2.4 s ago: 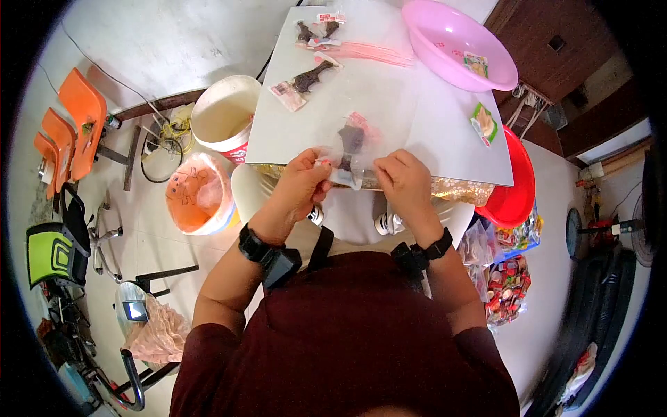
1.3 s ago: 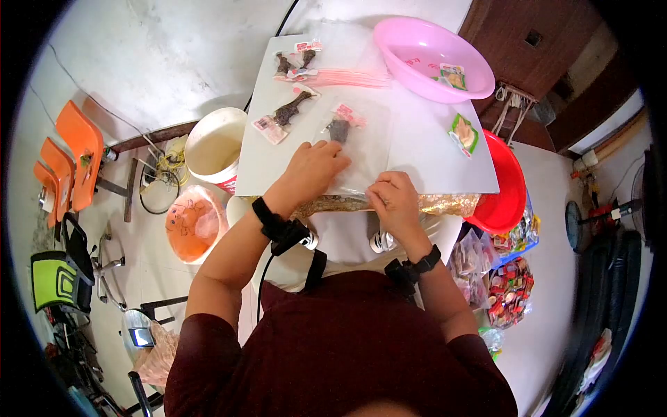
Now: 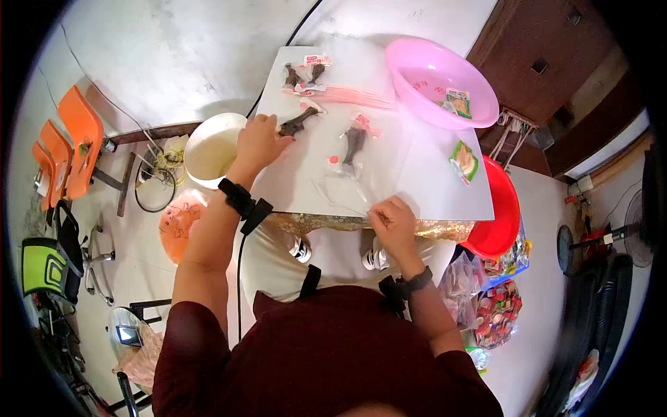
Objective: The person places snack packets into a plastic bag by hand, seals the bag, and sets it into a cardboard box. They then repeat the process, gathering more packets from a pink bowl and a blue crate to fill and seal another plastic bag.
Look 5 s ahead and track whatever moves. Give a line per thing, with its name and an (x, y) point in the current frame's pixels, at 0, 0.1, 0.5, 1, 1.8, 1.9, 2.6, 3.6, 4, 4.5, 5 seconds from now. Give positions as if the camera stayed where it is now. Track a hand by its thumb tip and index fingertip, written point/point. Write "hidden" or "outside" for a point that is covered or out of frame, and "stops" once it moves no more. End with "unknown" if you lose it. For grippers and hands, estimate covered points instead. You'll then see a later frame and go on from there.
clear zip plastic bag: (354, 163) (355, 162) (355, 165) (353, 166) (354, 168) (355, 168) (368, 165) (369, 164) (369, 158) stops
dark drumstick snack packet: (293, 125) (293, 126) (286, 138) (277, 155) (260, 153) (258, 171) (349, 194) (389, 158) stops
dark drumstick snack packet: (317, 72) (317, 72) (317, 72) (317, 72) (317, 72) (317, 72) (317, 72) (317, 72) (317, 72) (321, 67) (286, 81)
left hand: (287, 139)/(274, 124) (287, 146)/(272, 132) (271, 148)/(268, 140) (248, 152)/(252, 138) (249, 185)/(240, 178) (241, 203)/(233, 198) (325, 216)/(322, 208) (328, 199)/(337, 195) (256, 89)/(256, 82) (307, 86)/(315, 73) (254, 100)/(264, 99)

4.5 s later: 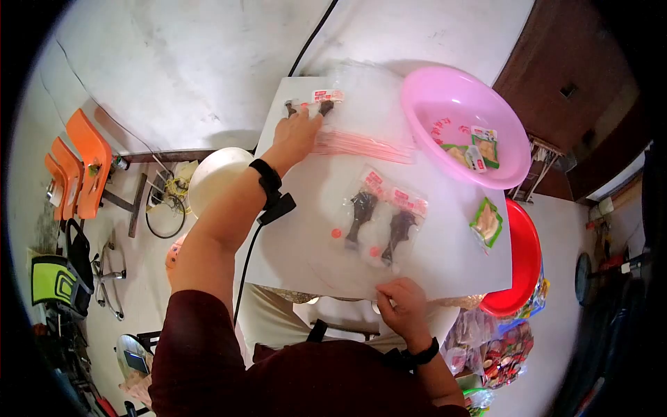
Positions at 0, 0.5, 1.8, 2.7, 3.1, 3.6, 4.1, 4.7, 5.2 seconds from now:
clear zip plastic bag: (373, 231) (367, 243) (364, 263) (373, 265) (382, 256) (368, 247) (369, 231) (367, 283) (367, 283)
dark drumstick snack packet: (325, 107) (276, 139) (256, 274) (361, 249) (373, 217) stops
dark drumstick snack packet: (292, 109) (292, 109) (292, 109) (292, 109) (292, 109) (292, 109) (295, 119) (284, 251) (325, 263)
left hand: (308, 134)/(317, 117) (237, 168)/(249, 165) (230, 300)/(224, 298) (332, 280)/(326, 274) (351, 258)/(350, 241) (285, 212)/(288, 201) (285, 138)/(285, 135) (232, 234)/(235, 233) (280, 314)/(291, 294)
right hand: (382, 292)/(382, 290) (382, 292)/(383, 291) (377, 292)/(380, 290) (373, 298)/(374, 291) (368, 296)/(369, 291) (367, 291)/(369, 289) (365, 291)/(368, 288) (314, 327)/(322, 300) (304, 321)/(306, 306)

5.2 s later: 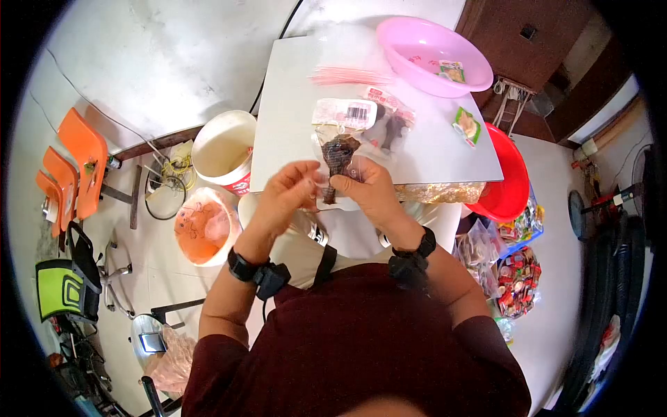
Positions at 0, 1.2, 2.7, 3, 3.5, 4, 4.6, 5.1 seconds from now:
dark drumstick snack packet: (339, 149) (301, 198) (379, 127) (378, 120) stops
left hand: (310, 178)/(316, 167) (271, 235)/(276, 224) (371, 157)/(373, 153) (383, 149)/(384, 148) (379, 161)/(381, 154) (429, 210)/(433, 203) (453, 191)/(473, 175) (451, 186)/(470, 174)
right hand: (333, 177)/(331, 169) (318, 230)/(326, 225) (382, 168)/(384, 162) (384, 169)/(385, 164) (388, 171)/(390, 169) (500, 210)/(502, 211) (509, 223)/(507, 226) (490, 219)/(489, 218)

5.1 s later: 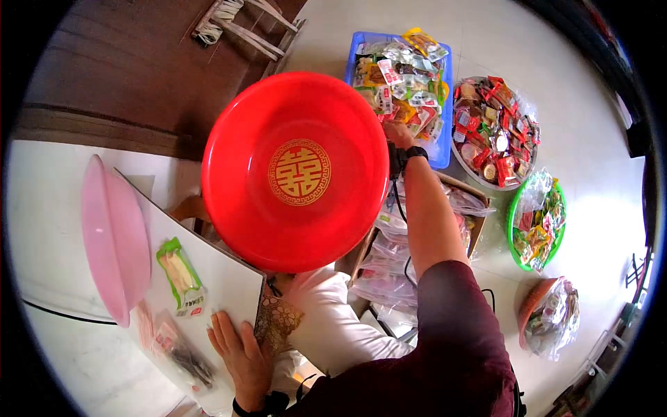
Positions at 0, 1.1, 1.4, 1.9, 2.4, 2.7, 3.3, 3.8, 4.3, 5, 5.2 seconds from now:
red snack packet: hidden outside outside outside outside outside outside outside outside (179, 409) (174, 401)
left hand: (258, 341)/(243, 323) outside outside outside outside outside outside/(219, 416) outside/(229, 416) (224, 416)/(216, 405) (200, 403)/(192, 396) (193, 395)/(189, 392)
right hand: (384, 132)/(382, 131) outside outside (238, 416)/(223, 416) (220, 413)/(217, 414) (216, 415)/(210, 416) (208, 414)/(205, 414) (207, 406)/(196, 406) (209, 413)/(202, 415) outside outside

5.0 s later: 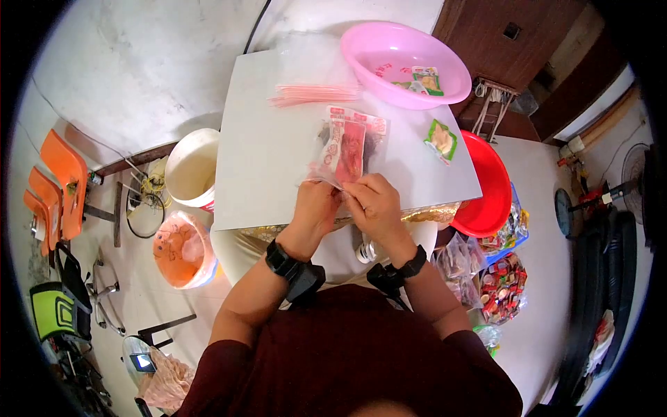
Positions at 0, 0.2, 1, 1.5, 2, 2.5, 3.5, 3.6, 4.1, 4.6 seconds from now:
clear zip plastic bag: (348, 151) (345, 148) (339, 157) (344, 147) (349, 134) (336, 153) (334, 149) (333, 148) (325, 144) (324, 165)
left hand: (339, 174)/(339, 162) (334, 163)/(331, 157) (291, 214)/(298, 205) (288, 172)/(287, 170) (281, 90)/(280, 90) (262, 118)/(253, 123) (263, 120)/(265, 124) (260, 114)/(266, 118) (256, 109)/(260, 99) (360, 134)/(354, 115)
right hand: (350, 195)/(348, 187) (347, 196)/(344, 188) (345, 222)/(346, 213) (375, 197)/(375, 193) (407, 106)/(417, 105) (403, 137)/(415, 136) (404, 125)/(400, 131) (403, 124)/(399, 128) (385, 113)/(383, 118) (375, 117)/(370, 122)

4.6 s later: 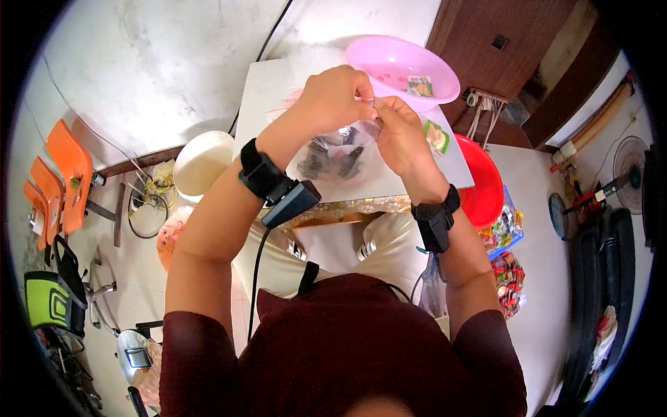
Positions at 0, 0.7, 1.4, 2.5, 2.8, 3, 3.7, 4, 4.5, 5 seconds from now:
clear zip plastic bag: (333, 151) (331, 142) (329, 141) (338, 144) (333, 141) (339, 138) (499, 264) (478, 280) (464, 287) (472, 285)
left hand: (369, 112)/(363, 99) (317, 109)/(318, 100) (276, 106)/(282, 99) (319, 108)/(315, 102) (283, 110)/(283, 108) (281, 101)/(279, 102) (356, 167)/(360, 151) (353, 169)/(354, 156) (353, 172)/(356, 161) (357, 176)/(361, 165)
right hand: (379, 100)/(376, 104) (378, 98)/(376, 104) (383, 96)/(379, 100) (386, 103)/(383, 104) (385, 102)/(382, 104) (394, 100)/(389, 101) (525, 267)/(524, 265) (501, 285)/(502, 285) (476, 298)/(474, 298) (471, 290)/(469, 292)

